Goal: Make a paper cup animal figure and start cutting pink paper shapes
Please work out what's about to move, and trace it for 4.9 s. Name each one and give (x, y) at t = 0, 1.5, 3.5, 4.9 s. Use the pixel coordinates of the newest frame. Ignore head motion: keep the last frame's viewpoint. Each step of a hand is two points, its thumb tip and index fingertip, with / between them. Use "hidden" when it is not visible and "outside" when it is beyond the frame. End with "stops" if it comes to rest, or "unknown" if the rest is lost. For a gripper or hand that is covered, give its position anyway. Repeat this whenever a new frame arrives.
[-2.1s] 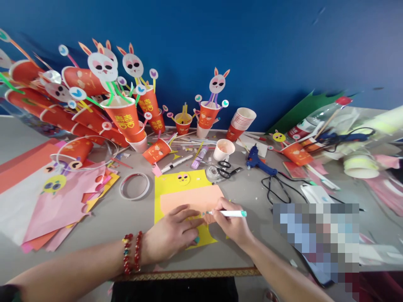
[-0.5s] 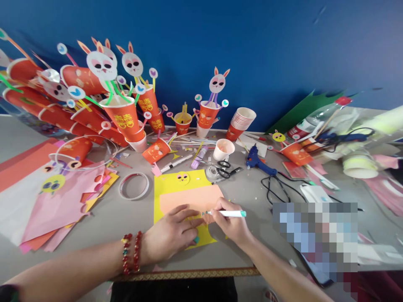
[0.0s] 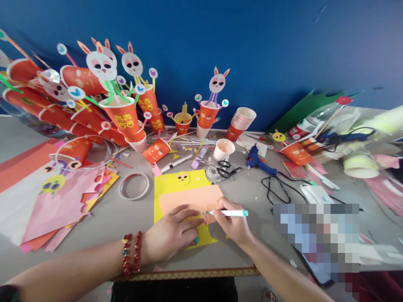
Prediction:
white marker with green ends: (230, 213) (228, 213) (226, 244) (177, 157)
left hand: (197, 241)/(196, 237) (196, 242)/(195, 238) (197, 236)/(191, 240) (168, 166)/(169, 164)
right hand: (215, 208)/(220, 217) (213, 208)/(220, 217) (225, 233)/(216, 243) (230, 197)/(233, 209)

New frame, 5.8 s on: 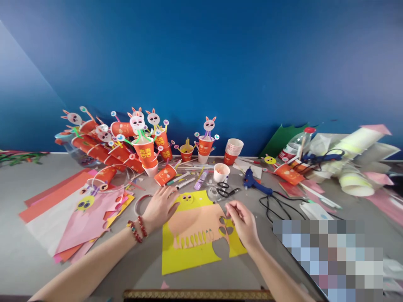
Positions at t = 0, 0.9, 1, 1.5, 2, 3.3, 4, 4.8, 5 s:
red paper cup with pink and yellow straws: (166, 175) (166, 175) (166, 175) (166, 175) (166, 175) (166, 175) (166, 175) (162, 172) (148, 172)
black pen: (231, 193) (231, 193) (231, 193) (231, 193) (231, 193) (221, 205) (220, 205) (216, 200) (219, 204)
left hand: (178, 203)/(181, 198) (191, 239)/(198, 227) (191, 237)/(198, 227) (191, 236)/(196, 228) (191, 237)/(196, 227) (191, 237)/(196, 222) (188, 232)/(195, 217) (160, 180)/(157, 167) (146, 185)/(140, 168)
right hand: (226, 205)/(228, 213) (212, 194)/(206, 191) (198, 193)/(194, 191) (185, 185)/(185, 186) (191, 184)/(188, 184) (227, 200)/(224, 203) (228, 205)/(223, 205) (223, 205)/(219, 205) (223, 206)/(218, 206)

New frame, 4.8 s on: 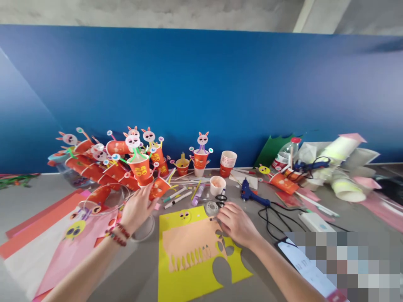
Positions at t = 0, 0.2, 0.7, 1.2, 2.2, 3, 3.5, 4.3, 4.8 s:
white marker with blue ends: hidden hidden hidden hidden hidden (224, 165) (216, 223) (223, 245) (227, 250)
red paper cup with pink and yellow straws: (159, 189) (144, 190) (146, 192) (147, 193) (158, 197) stops
black pen: (213, 218) (216, 223) (215, 227) (227, 217) stops
left hand: (157, 197)/(154, 184) (142, 204)/(136, 187) (144, 203)/(138, 187) (144, 205)/(138, 190) (153, 205)/(152, 194) (155, 210)/(156, 196) (199, 233)/(196, 239) (199, 276)/(201, 267) (198, 280)/(196, 272)
right hand: (223, 221)/(219, 222) (223, 222)/(218, 222) (218, 220)/(213, 219) (185, 204)/(180, 204) (211, 161)/(211, 160) (239, 157)/(238, 161) (200, 220)/(204, 224) (209, 246)/(211, 249) (213, 246)/(216, 255)

